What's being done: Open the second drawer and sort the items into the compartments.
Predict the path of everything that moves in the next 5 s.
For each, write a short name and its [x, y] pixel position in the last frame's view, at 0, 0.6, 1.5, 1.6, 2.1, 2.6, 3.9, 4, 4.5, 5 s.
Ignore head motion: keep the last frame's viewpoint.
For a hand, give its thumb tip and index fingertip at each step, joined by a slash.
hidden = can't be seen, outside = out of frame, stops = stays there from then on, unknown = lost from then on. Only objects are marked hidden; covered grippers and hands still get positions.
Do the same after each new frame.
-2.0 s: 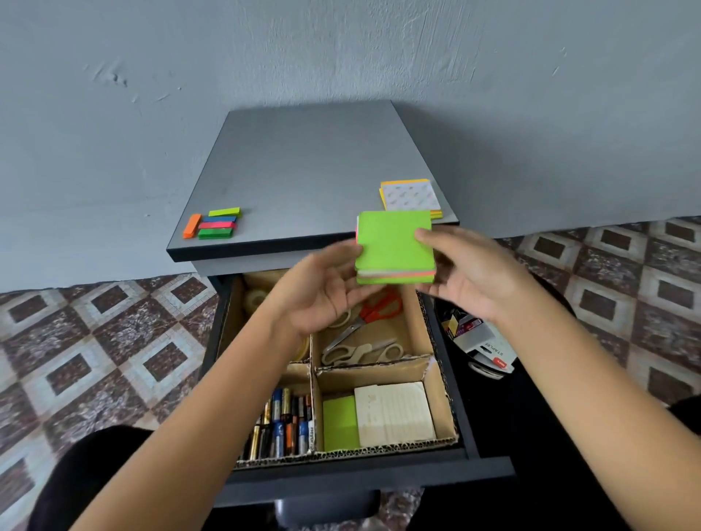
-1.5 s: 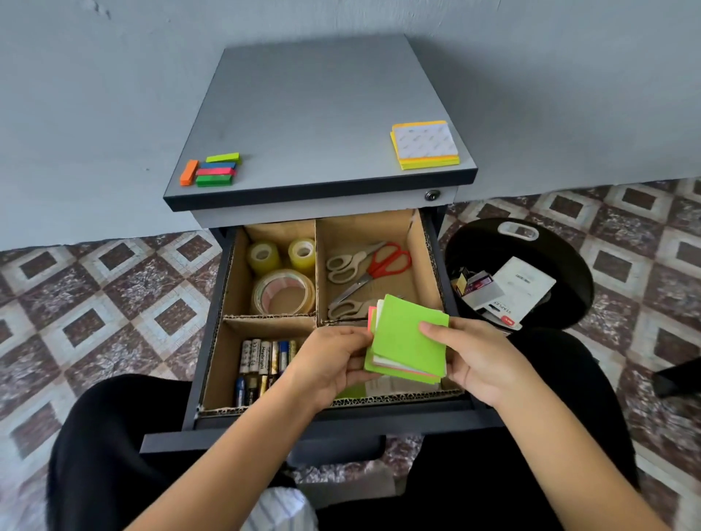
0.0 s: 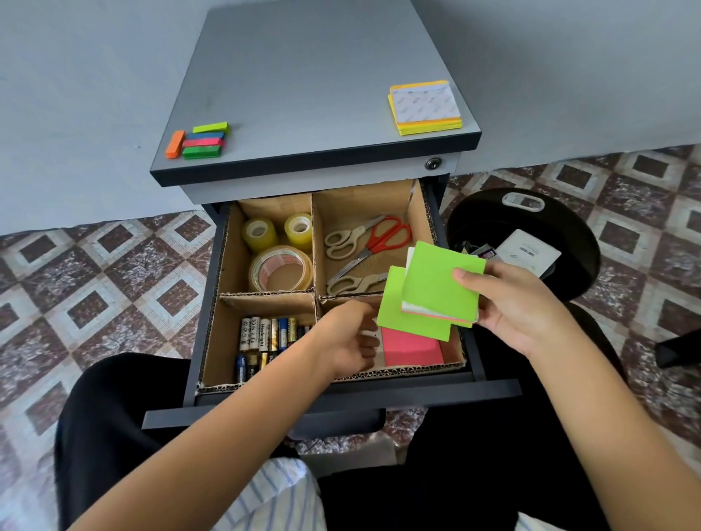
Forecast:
green sticky note pad: [444, 281] [367, 313] [353, 346] [352, 347] [356, 361] [356, 361] hidden hidden hidden hidden
white sticky note pad: hidden [338, 352] [257, 315] [258, 317] [297, 321] [316, 327] [348, 346] [349, 346] [359, 366] [359, 366]
green sticky note pad: [401, 310] [354, 365] [272, 354] [273, 354] [310, 358] [320, 365] [287, 354] [291, 353] [309, 340] [391, 333]
pink sticky note pad: hidden hidden hidden hidden hidden hidden [287, 312] [292, 311] [351, 314] [431, 286]
left hand: [378, 316]/[383, 323] [336, 309]/[361, 312] [248, 304]/[267, 305] [250, 305]/[270, 306] [289, 304]/[311, 306] [306, 306]/[328, 309] [270, 305]/[281, 301] [275, 305]/[285, 299] [314, 303]/[338, 302] [361, 320]/[372, 321]
right hand: [451, 274]/[450, 265] [389, 294]/[379, 295] [384, 329]/[384, 331] [385, 328]/[388, 330] [366, 290]/[362, 309] [347, 313]/[350, 308] [375, 336]/[384, 340] [376, 331]/[384, 341] [363, 297]/[357, 309] [446, 277]/[441, 281]

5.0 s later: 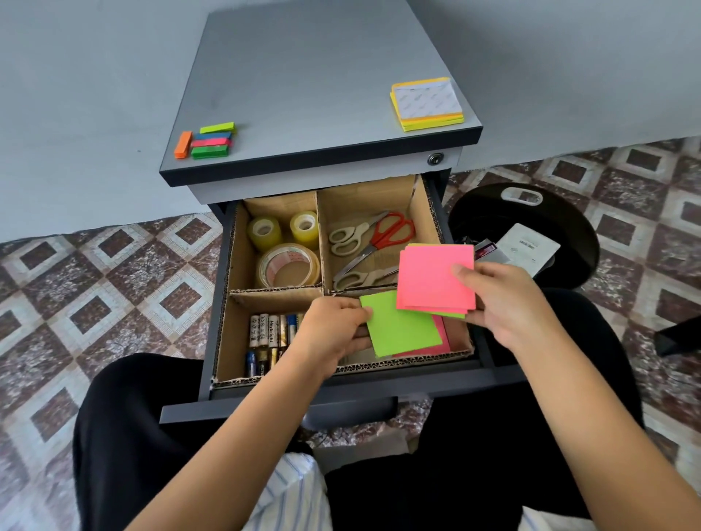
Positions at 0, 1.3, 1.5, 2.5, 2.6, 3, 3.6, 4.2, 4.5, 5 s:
green sticky note pad: [400, 323] [421, 343] [421, 343] hidden hidden hidden hidden hidden hidden hidden
green sticky note pad: [451, 314] [439, 327] [381, 301] [420, 334] [421, 334] [423, 343] hidden hidden hidden hidden
pink sticky note pad: hidden hidden [397, 294] [416, 279] [417, 279] [411, 293] [427, 327] [390, 338] stops
pink sticky note pad: [437, 277] [427, 292] [427, 295] [442, 282] [441, 282] [437, 293] [452, 282] [441, 292] [420, 295] [394, 321]
yellow sticky note pad: hidden hidden hidden hidden hidden hidden hidden hidden [400, 331] [303, 293]
left hand: [370, 312]/[381, 312] [385, 289]/[402, 291] [388, 296]/[388, 297] [396, 330]/[384, 331] [396, 330]/[381, 329] [390, 288]/[405, 292] [402, 327]/[391, 330] [394, 300]/[405, 316] [387, 305]/[399, 308] [279, 293]/[286, 292]
right hand: [452, 267]/[447, 272] [439, 280]/[431, 282] [437, 280]/[431, 284] [458, 270]/[453, 274] [457, 270]/[453, 275] [450, 280]/[441, 276] [466, 269]/[460, 271] [454, 279]/[456, 274] [436, 282]/[432, 294] [423, 319]/[414, 316]

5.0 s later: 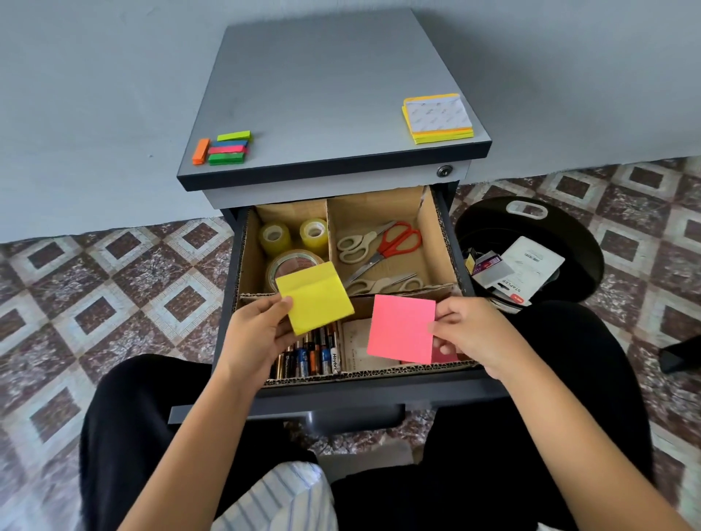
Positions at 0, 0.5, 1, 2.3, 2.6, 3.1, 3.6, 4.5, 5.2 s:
pink sticky note pad: [402, 328] [394, 337] [370, 343] hidden hidden hidden hidden hidden hidden
yellow sticky note pad: [314, 298] [313, 303] [318, 304] [365, 339] [366, 340] [385, 338] stops
orange pad with white backing: [437, 115] [437, 115] [437, 115] [437, 115] [437, 115] [437, 115] [439, 117] [428, 118] [437, 296]
left hand: [290, 297]/[298, 296] [292, 302]/[301, 300] [298, 304]/[308, 302] [250, 277]/[228, 256] [249, 278]/[228, 256] [249, 277]/[227, 253] [298, 201]/[288, 175] [392, 116]/[397, 99] [379, 308]/[385, 307]
right hand: [432, 328]/[422, 324] [418, 325]/[408, 331] [392, 331]/[401, 333] [393, 333]/[392, 323] [395, 335]/[397, 338] [399, 281]/[394, 286] [456, 102]/[466, 111] [442, 122]/[448, 115] [458, 288]/[445, 279]

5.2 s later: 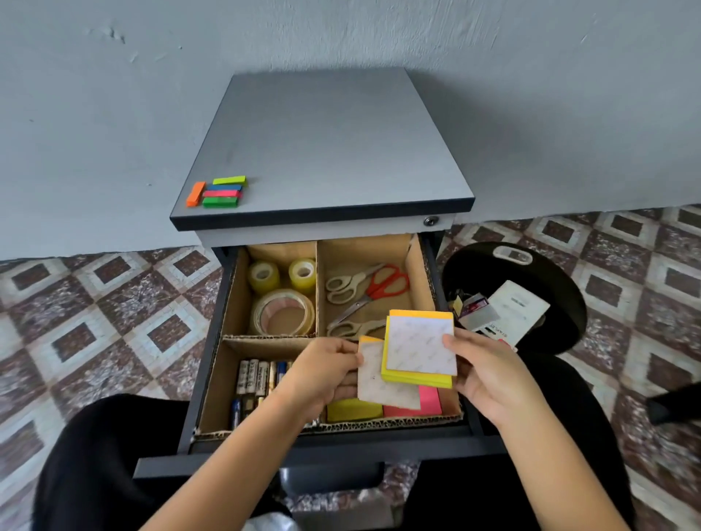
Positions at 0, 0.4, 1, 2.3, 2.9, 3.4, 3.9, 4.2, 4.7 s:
orange pad with white backing: [383, 378] [404, 392] [425, 404] [425, 404] hidden hidden hidden hidden hidden
yellow sticky note pad: hidden hidden hidden [404, 386] [414, 403] [414, 403] hidden hidden hidden
yellow sticky note pad: hidden hidden hidden [401, 353] [397, 355] [406, 378] [405, 385] [413, 390] [413, 395]
orange pad with white backing: [421, 345] [432, 336] [431, 343] [440, 342] [437, 344] [435, 350] [441, 344] [440, 347] [432, 355]
left hand: [362, 355]/[368, 356] [377, 378]/[388, 375] [379, 360]/[395, 364] [385, 374]/[388, 374] [384, 374]/[381, 382] [392, 371]/[390, 373] [380, 372]/[380, 376] [387, 384]/[379, 378] [383, 359]/[387, 377]
right hand: [441, 338]/[428, 330] [455, 334]/[448, 324] [453, 342]/[444, 332] [463, 342]/[454, 335] [459, 343]/[449, 337] [459, 345]/[452, 344] [465, 340]/[455, 341] [466, 343]/[457, 340] [459, 349]/[444, 345]

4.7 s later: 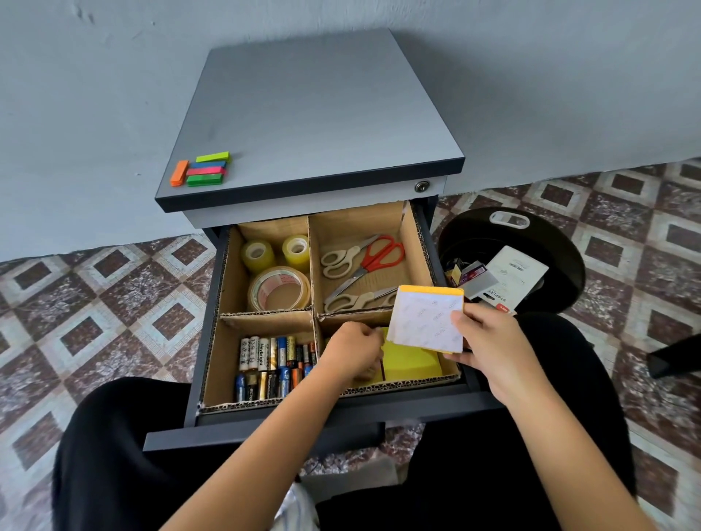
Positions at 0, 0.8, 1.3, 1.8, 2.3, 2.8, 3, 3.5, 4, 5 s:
orange pad with white backing: [427, 319] [444, 318] [437, 318] [370, 351] [346, 360] [346, 361] [346, 360] [319, 364] stops
left hand: [380, 327]/[385, 344] [380, 355]/[382, 367] [386, 354]/[374, 348] [210, 296]/[204, 291] [215, 304]/[210, 301] [216, 303]/[212, 303] [215, 304]/[213, 303] [214, 302]/[216, 304] [217, 302]/[218, 303] [218, 303]/[222, 306]
right hand: [454, 311]/[439, 308] [471, 306]/[457, 303] [464, 308]/[448, 304] [392, 334]/[388, 326] [369, 344]/[382, 345] [369, 342]/[375, 345] [370, 339]/[376, 342] [239, 213]/[245, 215] [178, 157]/[166, 158] [181, 171]/[174, 166]

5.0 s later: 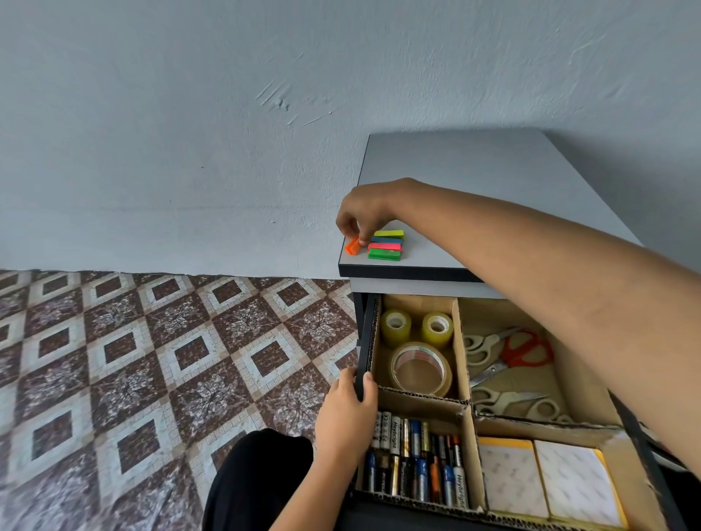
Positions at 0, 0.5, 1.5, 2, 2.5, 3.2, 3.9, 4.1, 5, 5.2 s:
orange page marker pad: [354, 245] [344, 223] [492, 467] [482, 469] stops
right hand: [359, 241]/[352, 235] [352, 222]/[350, 214] [496, 459]/[504, 479] [492, 460]/[502, 471] [487, 458]/[482, 464] [424, 264]/[420, 265] [391, 231]/[391, 227] [391, 233]/[389, 226] [394, 225]/[395, 228] [394, 228]/[394, 229]

